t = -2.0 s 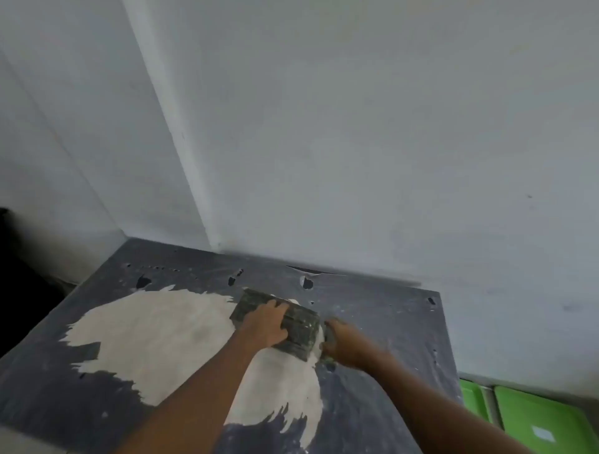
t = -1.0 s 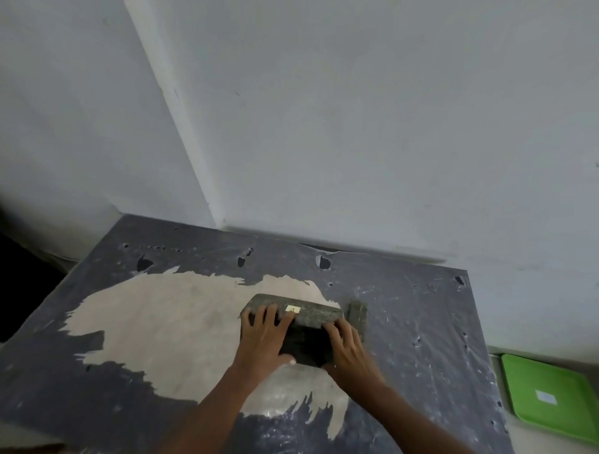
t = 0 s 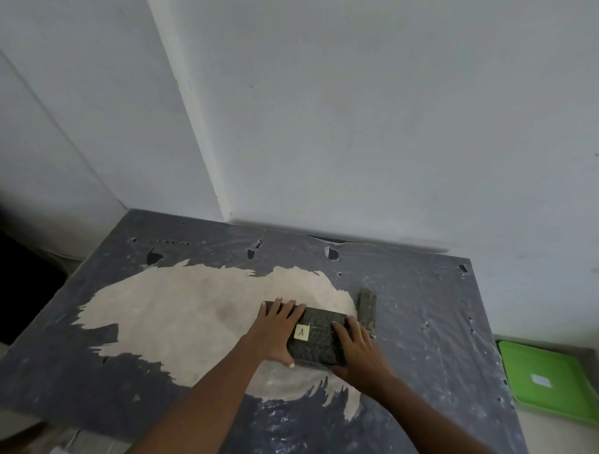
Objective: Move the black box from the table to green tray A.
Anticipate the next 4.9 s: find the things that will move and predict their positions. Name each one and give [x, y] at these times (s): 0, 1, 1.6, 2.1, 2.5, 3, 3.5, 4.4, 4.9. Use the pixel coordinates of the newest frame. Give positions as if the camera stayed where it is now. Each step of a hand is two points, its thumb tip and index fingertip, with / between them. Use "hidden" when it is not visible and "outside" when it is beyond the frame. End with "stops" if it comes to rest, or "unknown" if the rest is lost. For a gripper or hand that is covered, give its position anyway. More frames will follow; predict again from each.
black wrapped box labeled A: [309, 335] outside outside outside outside outside [519, 385] [479, 346] [474, 346]
left hand: [294, 366]/[302, 305] outside/[522, 373] outside outside outside [557, 381]/[548, 336] [483, 390]/[477, 352] [450, 358]/[452, 331] [448, 354]/[449, 332]
right hand: [325, 366]/[335, 319] outside/[587, 398] outside outside outside [580, 390]/[575, 345] [530, 402]/[531, 366] [487, 387]/[487, 362] [488, 398]/[489, 372]

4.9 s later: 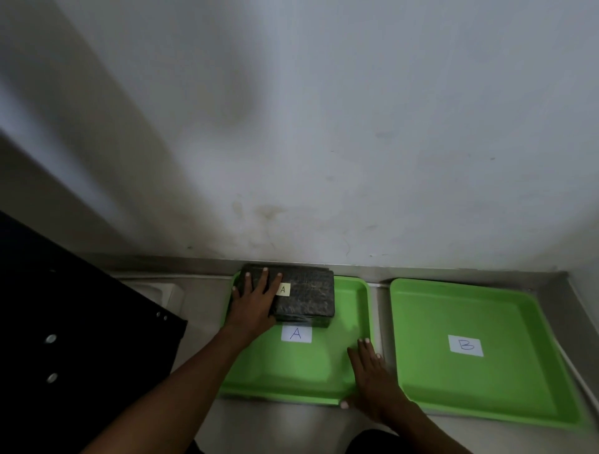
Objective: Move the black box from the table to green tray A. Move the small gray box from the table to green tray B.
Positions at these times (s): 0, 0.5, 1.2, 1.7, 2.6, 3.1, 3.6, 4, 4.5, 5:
left hand: [270, 317]/[277, 273] [258, 316]/[276, 276] [227, 325]/[242, 267] unknown
right hand: [337, 404]/[354, 344] [339, 401]/[352, 345] [332, 352]/[344, 294] unknown

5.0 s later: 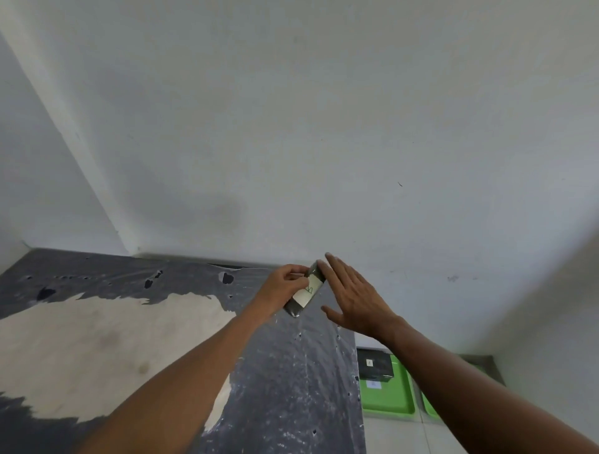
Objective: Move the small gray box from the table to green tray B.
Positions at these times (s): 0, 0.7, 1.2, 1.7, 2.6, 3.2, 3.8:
small gray box labeled B: [306, 289] [341, 306] [477, 342] [596, 379] [500, 385] [470, 407] [450, 379]
left hand: [307, 282]/[310, 272] [337, 301]/[340, 294] [455, 331]/[453, 326] [595, 386]/[584, 366] [495, 385]/[490, 373] [442, 399]/[443, 396] [428, 388]/[426, 372]
right hand: [322, 306]/[324, 261] [348, 321]/[347, 296] [488, 363]/[489, 340] outside [511, 396]/[507, 381] [480, 415]/[476, 402] [460, 385]/[453, 375]

